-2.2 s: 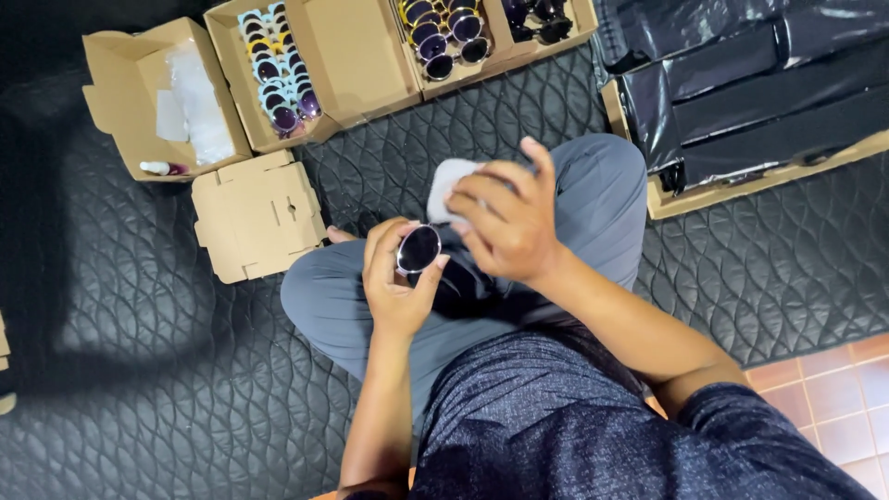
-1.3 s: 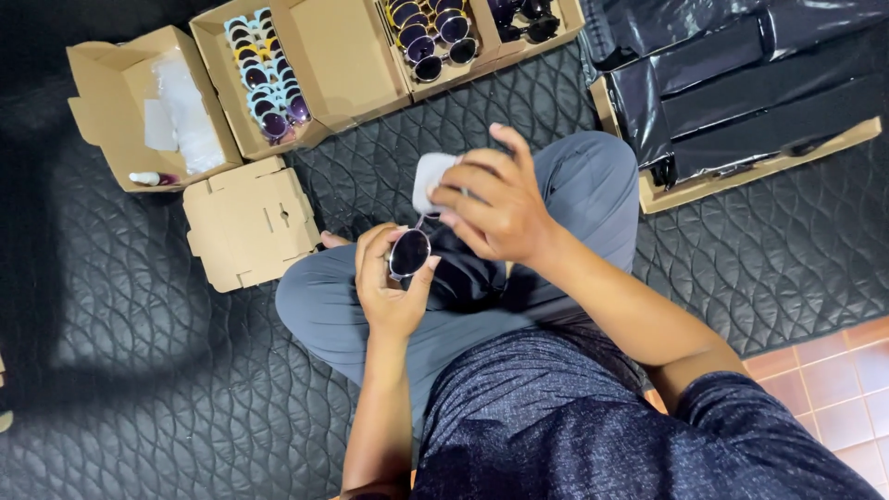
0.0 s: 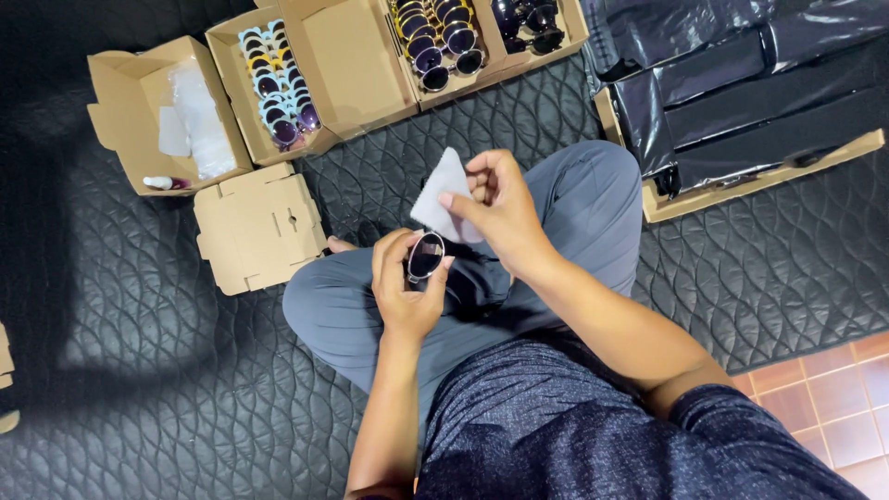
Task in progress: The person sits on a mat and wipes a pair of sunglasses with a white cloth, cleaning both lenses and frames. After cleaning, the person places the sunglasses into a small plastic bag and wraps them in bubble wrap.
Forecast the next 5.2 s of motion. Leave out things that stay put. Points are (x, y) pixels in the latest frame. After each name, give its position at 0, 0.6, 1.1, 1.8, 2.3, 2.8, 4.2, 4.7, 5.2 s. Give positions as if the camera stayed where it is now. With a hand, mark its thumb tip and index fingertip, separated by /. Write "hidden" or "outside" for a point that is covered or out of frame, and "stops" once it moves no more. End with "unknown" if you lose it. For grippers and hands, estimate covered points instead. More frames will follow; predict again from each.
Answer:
round metal-framed sunglasses: (432, 239) (435, 235) (432, 233) (449, 242) (437, 240) (424, 207) (416, 168) stops
white cleaning cloth: (446, 196) (448, 195) (454, 198) (461, 198) (454, 210) (438, 179) (447, 152) (432, 152) (432, 139)
left hand: (447, 253)/(416, 237) (448, 251)/(420, 236) (448, 253)/(417, 234) (466, 257)/(436, 236) (450, 255)/(424, 232) (436, 225)/(414, 202) (427, 194)/(401, 169) stops
right hand: (446, 197)/(471, 169) (452, 184)/(466, 161) (458, 205)/(483, 151) (474, 175)/(475, 183) (442, 216)/(462, 197) (431, 171)/(445, 165) (442, 134)/(443, 131) (425, 143)/(434, 138) (426, 124)/(429, 129)

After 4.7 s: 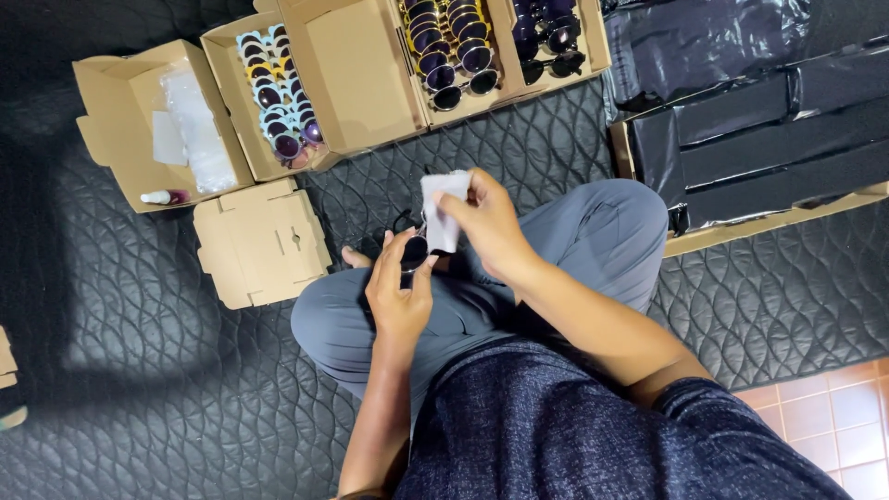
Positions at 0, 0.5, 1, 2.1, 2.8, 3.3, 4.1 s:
white cleaning cloth: (443, 208) (444, 198) (440, 220) (453, 222) (445, 227) (504, 206) (492, 214)
left hand: (432, 252)/(410, 232) (433, 251)/(412, 230) (430, 255)/(407, 233) (430, 257)/(408, 234) (441, 263)/(414, 237) (438, 265)/(405, 236) (440, 270)/(409, 242)
right hand: (437, 200)/(445, 193) (438, 184)/(441, 187) (427, 219)/(444, 199) (449, 215)/(452, 197) (441, 222)/(452, 210) (535, 162)/(513, 176) (487, 232)/(487, 191)

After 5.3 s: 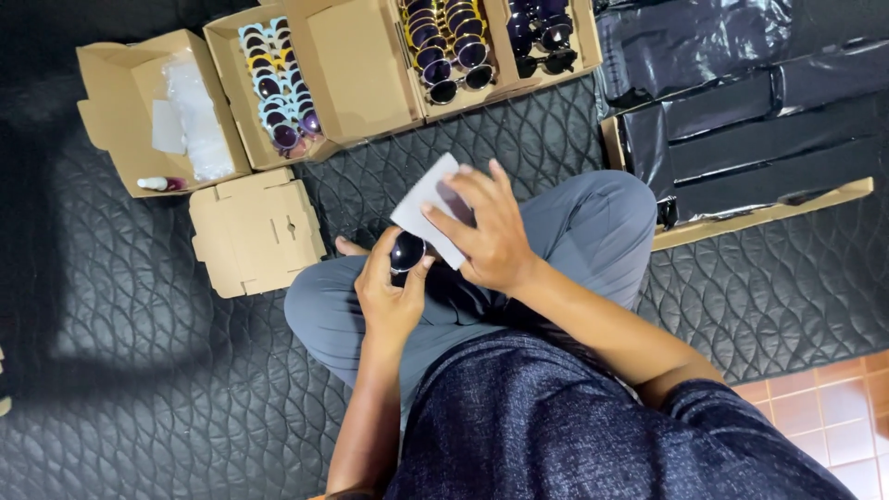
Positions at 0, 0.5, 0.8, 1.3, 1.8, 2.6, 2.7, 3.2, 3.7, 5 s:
round metal-framed sunglasses: (414, 237) (416, 227) (411, 227) (410, 223) (407, 217) (405, 230) (401, 244) (401, 231) (411, 229) (404, 232)
white cleaning cloth: (432, 208) (439, 182) (435, 187) (433, 211) (472, 167) (426, 190) (416, 209) (434, 194) (401, 238) (439, 202)
left hand: (428, 254)/(397, 228) (427, 251)/(400, 222) (424, 249)/(397, 222) (425, 249)/(394, 223) (424, 245)/(393, 216) (420, 250)/(391, 222) (415, 252)/(384, 224) (417, 254)/(387, 225) (406, 256)/(383, 220) (421, 262)/(361, 222)
right hand: (433, 243)/(421, 210) (447, 194)/(438, 178) (443, 217)/(431, 186) (441, 223)/(433, 206) (499, 166)/(479, 155) (429, 210)/(419, 186) (423, 243)/(408, 214) (446, 217)/(432, 191) (406, 260)/(396, 248) (442, 228)/(434, 202)

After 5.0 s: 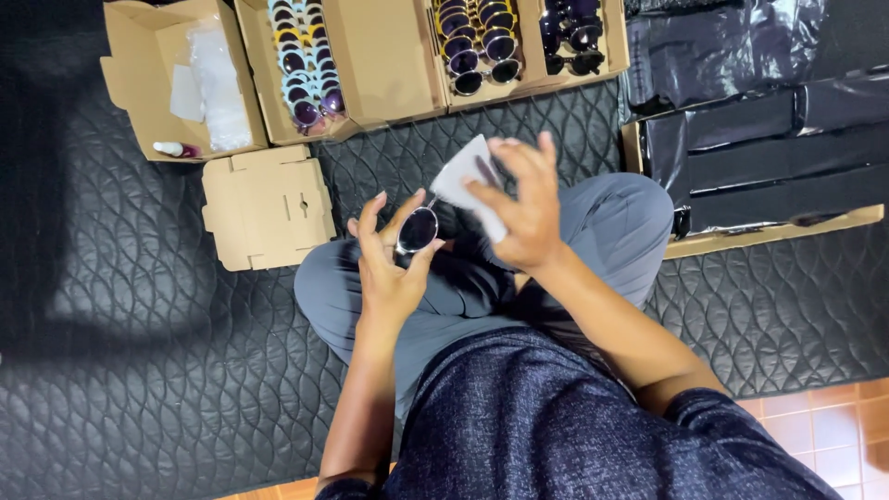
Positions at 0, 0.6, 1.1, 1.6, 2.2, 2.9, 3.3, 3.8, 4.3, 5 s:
round metal-framed sunglasses: (428, 211) (429, 216) (424, 218) (441, 218) (424, 235) (403, 242) (408, 249) stops
white cleaning cloth: (468, 182) (459, 184) (464, 200) (491, 196) (478, 216) (457, 240) (466, 214) (493, 183) stops
left hand: (441, 243)/(386, 196) (442, 247)/(387, 199) (431, 246)/(385, 201) (426, 244)/(428, 225) (393, 232)/(388, 208) (425, 242)/(419, 220) (420, 246)/(420, 232) (414, 249)/(417, 235) (412, 256)/(413, 243) (418, 254)/(414, 242)
right hand: (470, 208)/(462, 181) (455, 201)/(452, 176) (469, 226)/(457, 205) (538, 174)/(501, 185) (485, 219)/(494, 194) (458, 243)/(460, 226) (473, 213)/(474, 204) (500, 175)/(494, 175) (500, 173)/(493, 180) (493, 170)/(492, 177)

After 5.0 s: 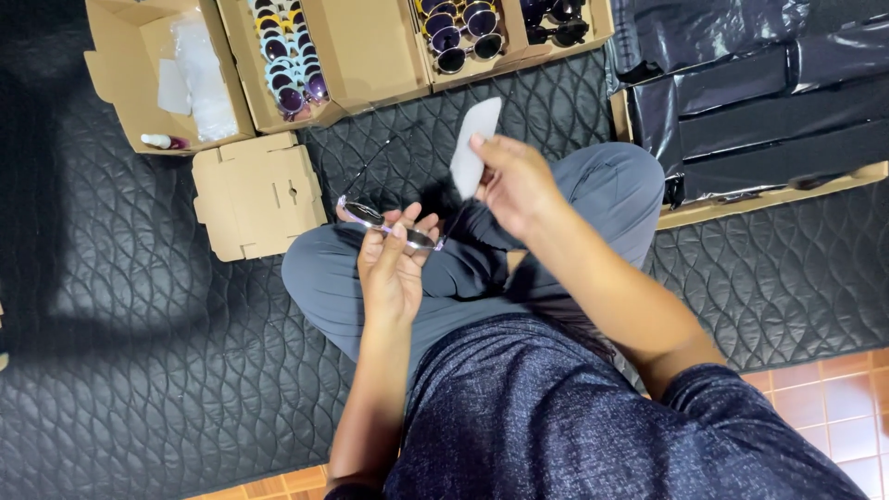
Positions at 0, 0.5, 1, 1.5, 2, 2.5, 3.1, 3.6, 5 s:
round metal-framed sunglasses: (390, 225) (429, 217) (450, 218) (443, 213) (436, 179) (425, 174) (408, 228) (393, 223) (389, 224)
white cleaning cloth: (474, 144) (475, 175) (483, 168) (457, 178) (447, 208) (439, 205) (436, 236) (452, 221) (461, 200)
left hand: (400, 226)/(397, 215) (407, 222)/(388, 200) (416, 240)/(401, 224) (446, 247)/(426, 242) (453, 241)/(437, 239) (458, 235)/(445, 238) (403, 231)/(411, 198) (393, 218)/(390, 211) (389, 216)/(386, 220)
right hand: (473, 137)/(473, 145) (474, 186)/(471, 182) (480, 179)/(476, 175) (461, 187)/(457, 189) (445, 219)/(442, 226) (438, 217)/(441, 229) (447, 235)/(450, 246) (463, 212)/(455, 217) (473, 197)/(462, 200)

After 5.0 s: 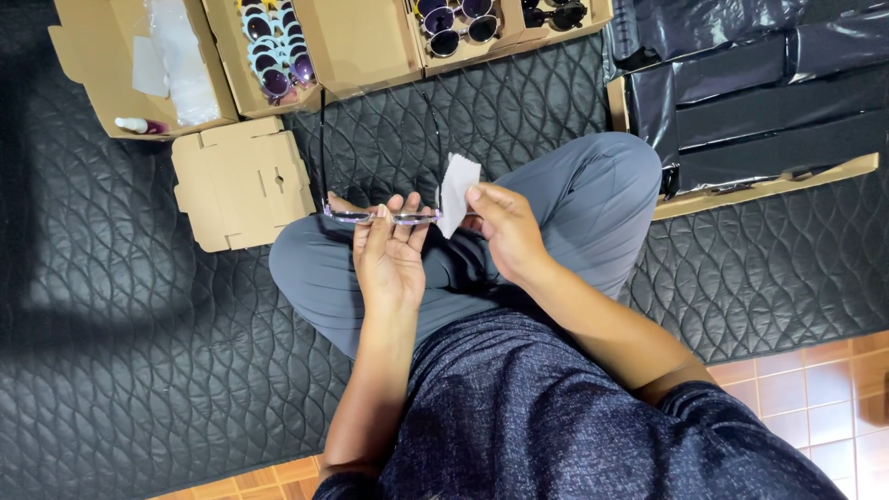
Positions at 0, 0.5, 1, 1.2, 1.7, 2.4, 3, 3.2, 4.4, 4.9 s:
round metal-framed sunglasses: (382, 217) (385, 217) (388, 220) (385, 220) (384, 220) (388, 221) (396, 211) (411, 216) (444, 190) (445, 181)
white cleaning cloth: (457, 192) (440, 207) (459, 156) (447, 187) (454, 170) (458, 176) (446, 199) (453, 193) (458, 175) (455, 185)
left hand: (382, 208)/(379, 212) (385, 208)/(382, 211) (389, 212)/(385, 217) (385, 211)/(382, 214) (382, 213)/(380, 218) (390, 214)/(383, 218) (399, 202)/(386, 202) (414, 209)/(392, 202) (445, 239)/(446, 244) (444, 238)/(450, 246)
right hand: (469, 189)/(458, 192) (442, 208)/(437, 203) (455, 154)/(455, 154) (444, 187)/(447, 181) (448, 169)/(450, 163) (456, 175)/(456, 173) (442, 204)/(439, 201) (451, 194)/(449, 189) (462, 168)/(458, 174) (454, 188)/(445, 191)

